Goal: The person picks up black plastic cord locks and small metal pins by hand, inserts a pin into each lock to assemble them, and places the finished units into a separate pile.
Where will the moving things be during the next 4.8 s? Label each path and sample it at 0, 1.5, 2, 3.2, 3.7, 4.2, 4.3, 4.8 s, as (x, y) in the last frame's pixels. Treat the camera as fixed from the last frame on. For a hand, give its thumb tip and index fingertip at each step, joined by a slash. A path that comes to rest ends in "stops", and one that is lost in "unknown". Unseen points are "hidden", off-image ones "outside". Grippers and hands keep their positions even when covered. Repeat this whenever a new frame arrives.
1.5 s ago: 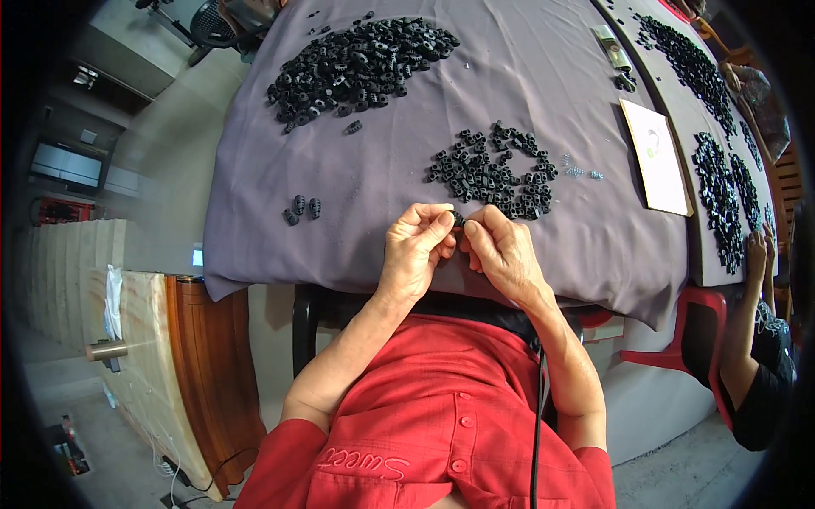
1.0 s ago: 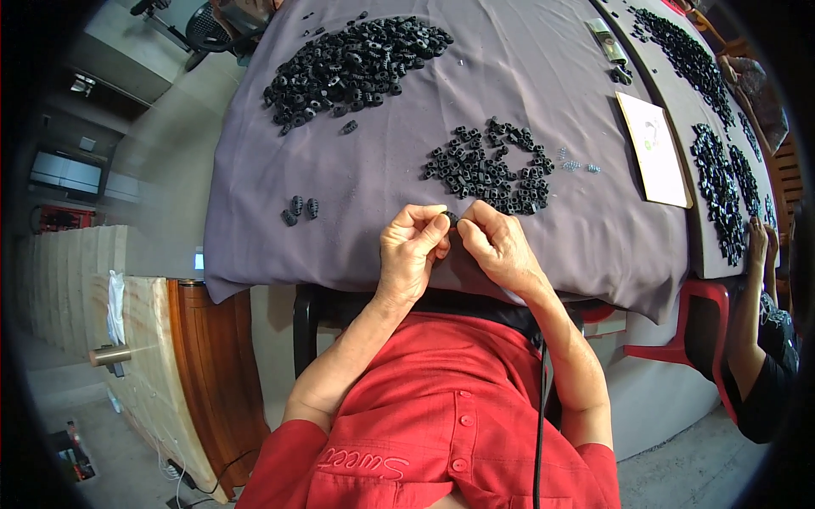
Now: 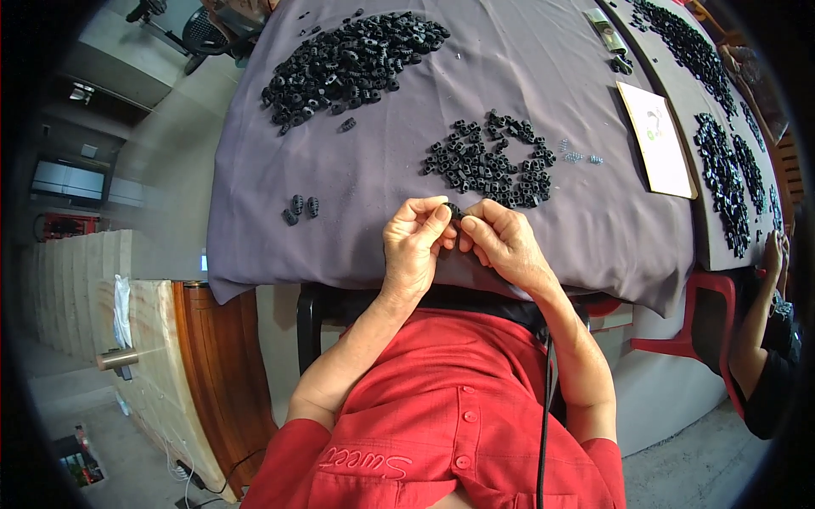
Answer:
left hand: (442, 208)/(441, 200) (443, 205)/(443, 196) (447, 205)/(448, 197) (456, 216)/(457, 204) (453, 215)/(454, 207) (445, 205)/(448, 202) (448, 207)/(449, 203) (455, 212)/(455, 206)
right hand: (465, 220)/(466, 231) (475, 210)/(473, 204) (468, 215)/(464, 208) (468, 222)/(472, 223) stops

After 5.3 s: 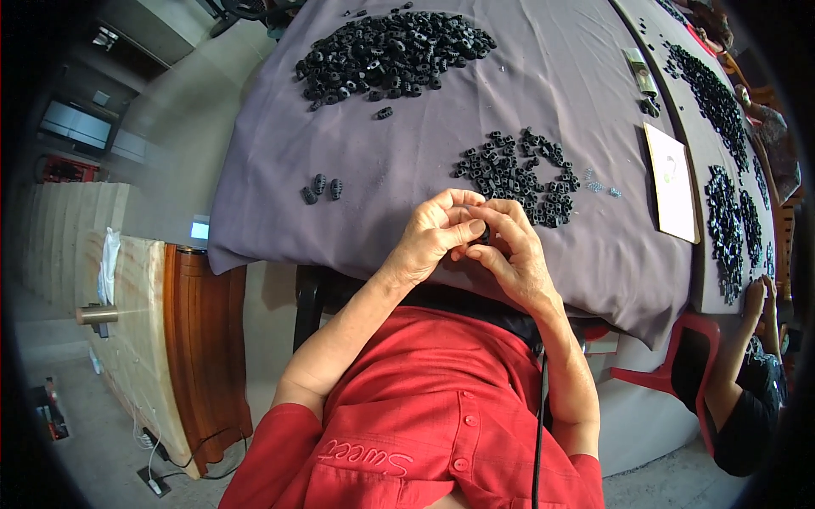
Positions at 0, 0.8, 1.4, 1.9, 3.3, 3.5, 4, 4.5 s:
black plastic cord lock: (483, 233) (473, 235) hidden hidden (335, 183) stops
left hand: (482, 219)/(482, 202) (468, 219)/(468, 202) (367, 193)/(369, 185) (347, 187)/(345, 172) (460, 185)/(463, 175) (464, 187)/(465, 180) (462, 186)/(462, 176) (452, 187)/(455, 176)
right hand: (467, 252)/(474, 209) (468, 254)/(477, 203) (589, 172)/(597, 175) (601, 169)/(602, 166) (555, 206)/(558, 198) (556, 207)/(557, 198) (550, 205)/(553, 198) (546, 205)/(551, 198)

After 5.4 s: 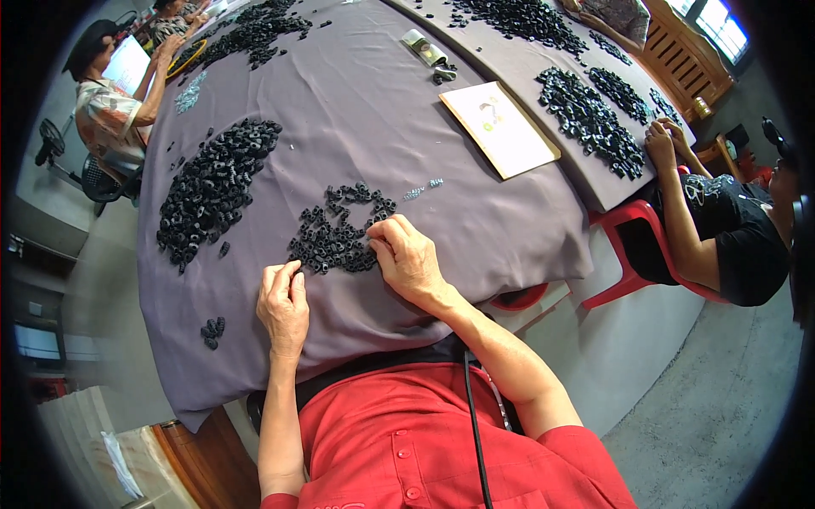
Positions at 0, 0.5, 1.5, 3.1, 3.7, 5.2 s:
left hand: (298, 275)/(296, 261) (306, 259)/(295, 241) (311, 248)/(310, 241) unknown
right hand: (376, 242)/(374, 234) (387, 237)/(387, 230) (386, 236)/(386, 228) (416, 195)/(412, 188) (434, 193)/(431, 187) (446, 183)/(443, 179)

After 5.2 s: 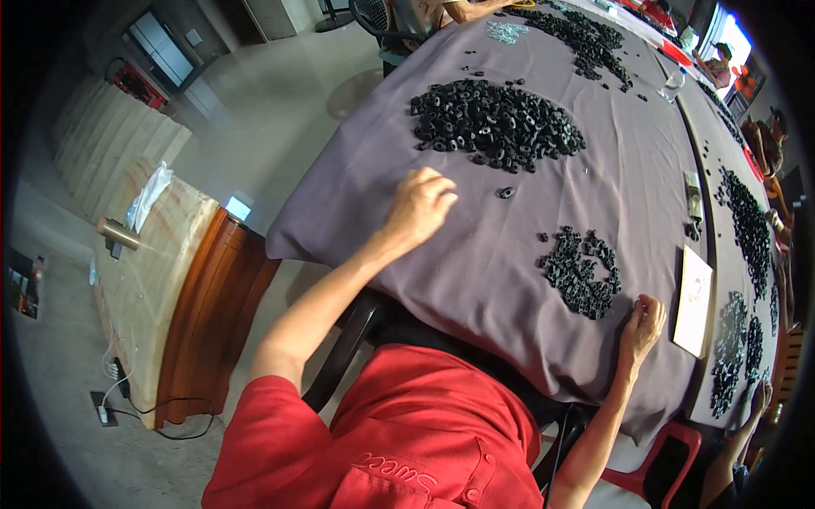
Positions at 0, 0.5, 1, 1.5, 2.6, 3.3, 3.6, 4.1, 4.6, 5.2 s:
handful of assembled black cord locks: hidden hidden hidden hidden hidden (410, 229) (397, 224) (299, 260) (343, 289) hidden
left hand: (456, 198)/(453, 187) (434, 227)/(427, 216) (421, 223)/(413, 219) (423, 223)/(408, 224) (423, 222)/(407, 225) (420, 221)/(404, 225) (409, 213)/(396, 220) (281, 226)/(296, 237) (338, 267)/(347, 275) (343, 291)/(347, 292)

